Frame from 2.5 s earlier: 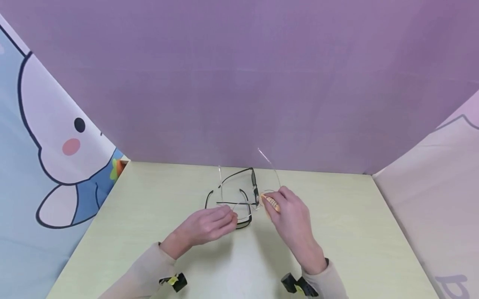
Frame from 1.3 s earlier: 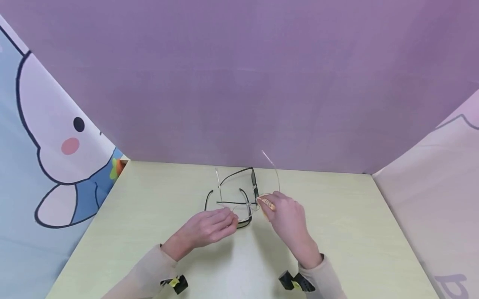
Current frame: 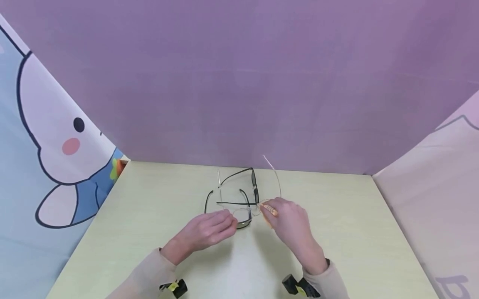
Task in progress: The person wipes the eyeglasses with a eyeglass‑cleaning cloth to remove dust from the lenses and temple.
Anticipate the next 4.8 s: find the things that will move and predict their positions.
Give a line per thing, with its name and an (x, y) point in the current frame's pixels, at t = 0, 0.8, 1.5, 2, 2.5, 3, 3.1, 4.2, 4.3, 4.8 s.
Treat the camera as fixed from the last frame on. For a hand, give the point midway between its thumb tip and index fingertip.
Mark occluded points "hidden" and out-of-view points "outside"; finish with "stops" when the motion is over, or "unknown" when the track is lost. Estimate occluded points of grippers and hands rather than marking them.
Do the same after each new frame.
thin wire-frame eyeglasses: (250, 208) (253, 213) (252, 213) (251, 213) (249, 212) (248, 210) (248, 209) (240, 188) (242, 188) (247, 189)
orange cleaning cloth: (269, 211) (271, 214) (268, 213) (268, 214) (264, 210) (272, 202) (272, 201) (268, 218) (264, 217) (252, 220)
left hand: (231, 221) (234, 224) (233, 225) (232, 224) (230, 228) (230, 222) (230, 221) (231, 213) stops
right hand: (261, 206) (263, 209) (263, 210) (264, 211) (261, 207) (269, 200) (270, 198) (264, 210) (260, 210) (249, 212)

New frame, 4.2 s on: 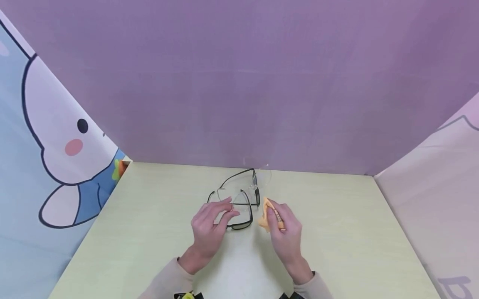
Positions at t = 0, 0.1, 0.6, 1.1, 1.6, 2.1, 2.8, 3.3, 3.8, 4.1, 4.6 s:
orange cleaning cloth: (269, 214) (266, 213) (254, 216) (241, 217) (240, 217) (244, 222) (248, 223) (243, 222) (250, 224) (247, 225) (242, 223)
left hand: (233, 210) (233, 207) (232, 207) (235, 206) (233, 205) (227, 202) (229, 203) (232, 208) (229, 202) (230, 207) (234, 212)
right hand: (266, 207) (262, 207) (250, 209) (240, 212) (239, 216) (243, 221) (246, 222) (242, 223) (250, 222) (245, 224) (241, 223)

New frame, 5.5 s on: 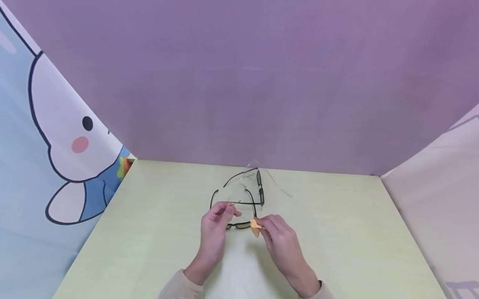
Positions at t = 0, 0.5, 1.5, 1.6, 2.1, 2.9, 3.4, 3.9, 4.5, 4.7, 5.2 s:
thin wire-frame eyeglasses: (245, 184) (248, 188) (241, 189) (240, 189) (240, 190) (250, 204) (254, 208) (257, 212) (256, 209) (257, 211) (258, 214)
orange cleaning cloth: (255, 227) (256, 230) (279, 224) (284, 221) (287, 200) (274, 190) (274, 190) (279, 192) (282, 197) (281, 196) (278, 196)
left hand: (234, 208) (232, 215) (227, 219) (225, 218) (225, 221) (235, 229) (241, 240) (241, 243) (241, 242) (243, 243) (244, 245)
right hand: (255, 225) (255, 228) (277, 219) (282, 217) (288, 195) (268, 185) (269, 185) (273, 187) (279, 194) (276, 192) (271, 193)

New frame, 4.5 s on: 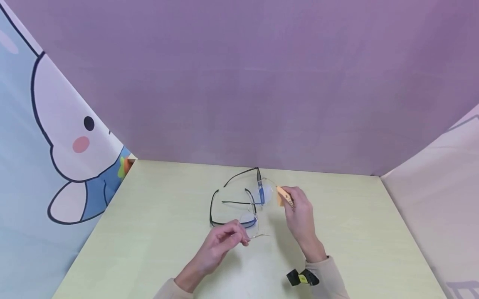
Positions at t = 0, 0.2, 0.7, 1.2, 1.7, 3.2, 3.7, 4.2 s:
thin wire-frame eyeglasses: (257, 208) (258, 210) (260, 213) (256, 211) (259, 213) (257, 220) (228, 208) (187, 192)
orange cleaning cloth: (283, 196) (281, 195) (278, 195) (277, 202) (278, 198) (281, 217) (290, 226) (293, 234)
left hand: (243, 240) (245, 241) (246, 244) (241, 241) (244, 243) (238, 243) (210, 236) (177, 217)
right hand: (280, 193) (277, 192) (272, 192) (272, 199) (272, 195) (274, 214) (285, 222) (287, 230)

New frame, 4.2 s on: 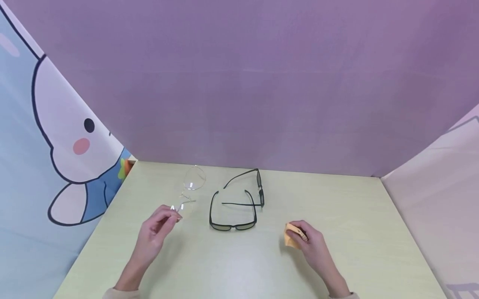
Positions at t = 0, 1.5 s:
thin wire-frame eyeglasses: (187, 194) (188, 205)

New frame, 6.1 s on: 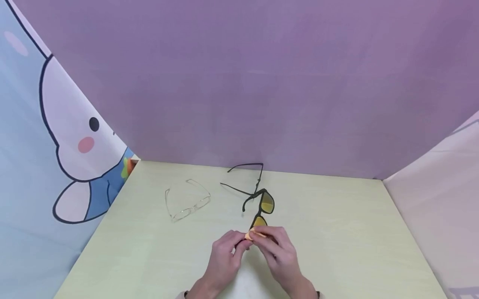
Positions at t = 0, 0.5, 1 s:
orange cleaning cloth: (252, 235) (256, 233) (261, 227)
right hand: (252, 239) (257, 237) (260, 231)

